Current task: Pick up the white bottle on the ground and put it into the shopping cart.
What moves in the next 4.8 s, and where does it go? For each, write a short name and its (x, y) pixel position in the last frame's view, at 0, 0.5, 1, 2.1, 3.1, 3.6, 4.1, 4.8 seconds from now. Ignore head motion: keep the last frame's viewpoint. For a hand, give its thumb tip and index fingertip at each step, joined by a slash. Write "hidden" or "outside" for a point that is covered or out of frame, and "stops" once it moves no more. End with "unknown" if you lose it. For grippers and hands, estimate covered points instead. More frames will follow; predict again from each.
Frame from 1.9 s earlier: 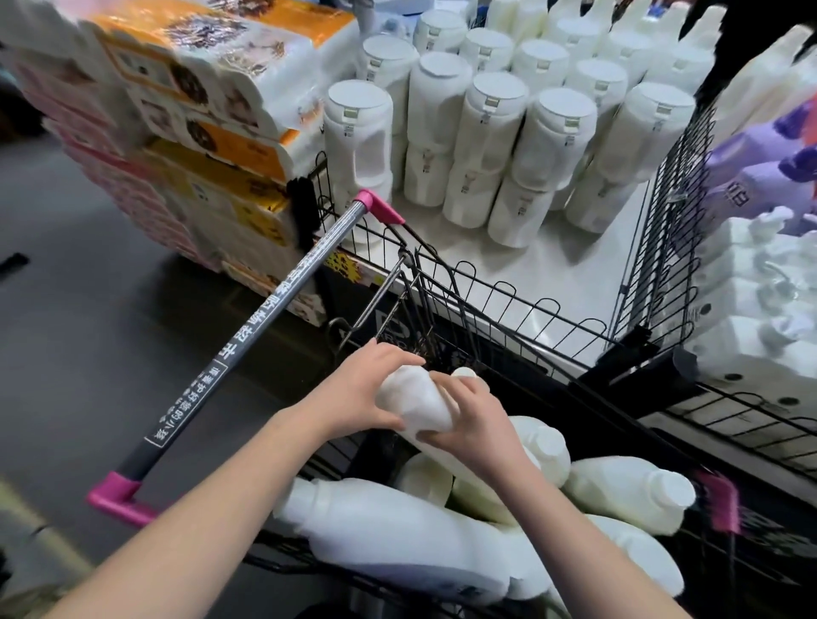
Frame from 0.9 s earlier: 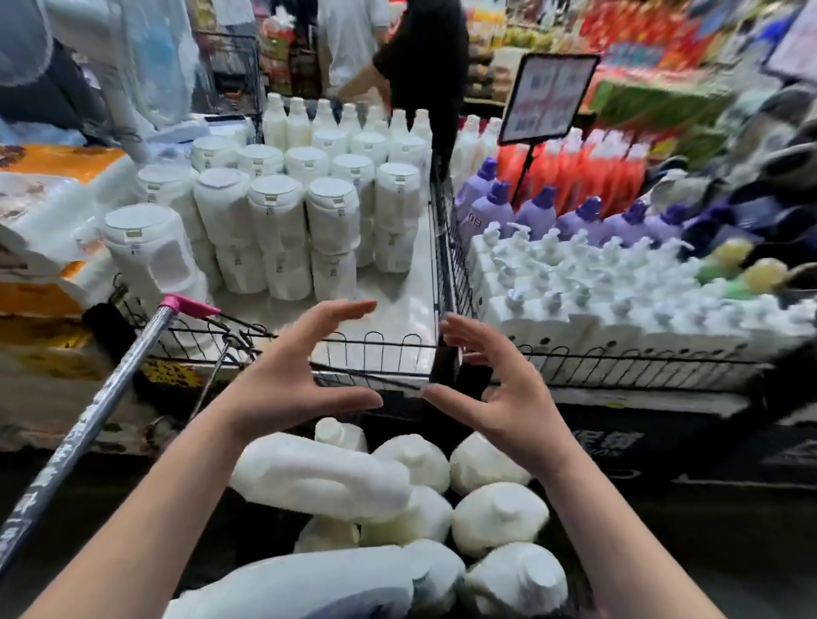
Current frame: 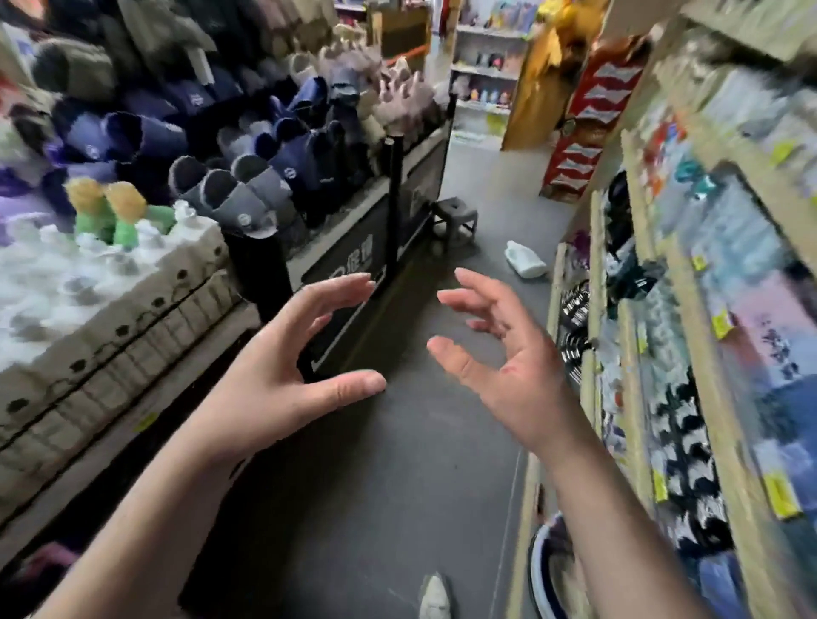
left hand: (383, 378)/(367, 285) (524, 186)/(512, 158) (497, 109)/(496, 105) (557, 102)/(551, 104) (519, 246)/(508, 245) (522, 250)/(507, 252) (517, 252)/(505, 252) (520, 243)/(512, 237)
right hand: (433, 340)/(455, 275) (557, 202)/(572, 175) (528, 134)/(545, 119) (570, 116)/(577, 109) (526, 246)/(529, 243) (525, 252)/(533, 257) (521, 255)/(527, 266) (524, 245)/(532, 249)

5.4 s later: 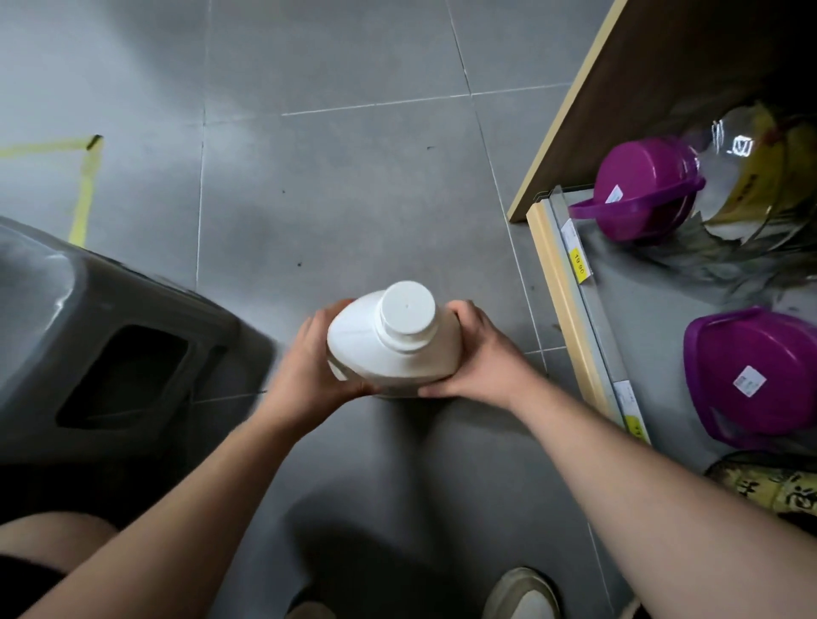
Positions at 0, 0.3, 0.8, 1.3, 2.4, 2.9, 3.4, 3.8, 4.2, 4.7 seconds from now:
right hand: (416, 398)/(440, 325) (416, 399)/(436, 318) (412, 391)/(421, 306) unknown

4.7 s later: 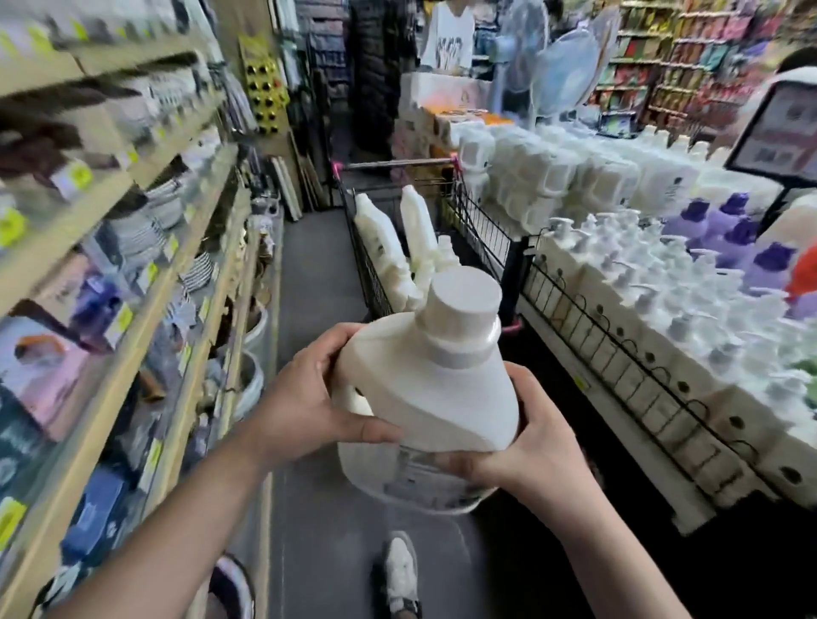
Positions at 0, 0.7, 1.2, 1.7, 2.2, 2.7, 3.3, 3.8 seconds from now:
white detergent bottle: (426, 396) (378, 187) (376, 161) (422, 153) (448, 173) (456, 196) (451, 201) (450, 200)
left hand: (410, 439)/(392, 334) (366, 200)/(364, 169) (360, 171)/(373, 145) (407, 162)/(428, 143) (433, 175)/(455, 159) (439, 202)/(456, 191) (438, 191)/(451, 175) (436, 191)/(449, 176)
right hand: (440, 472)/(472, 380) (386, 212)/(403, 188) (368, 181)/(394, 160) (405, 159)/(436, 152) (435, 184)/(461, 174) (442, 204)/(467, 201) (443, 217)/(466, 215) (445, 212)/(467, 209)

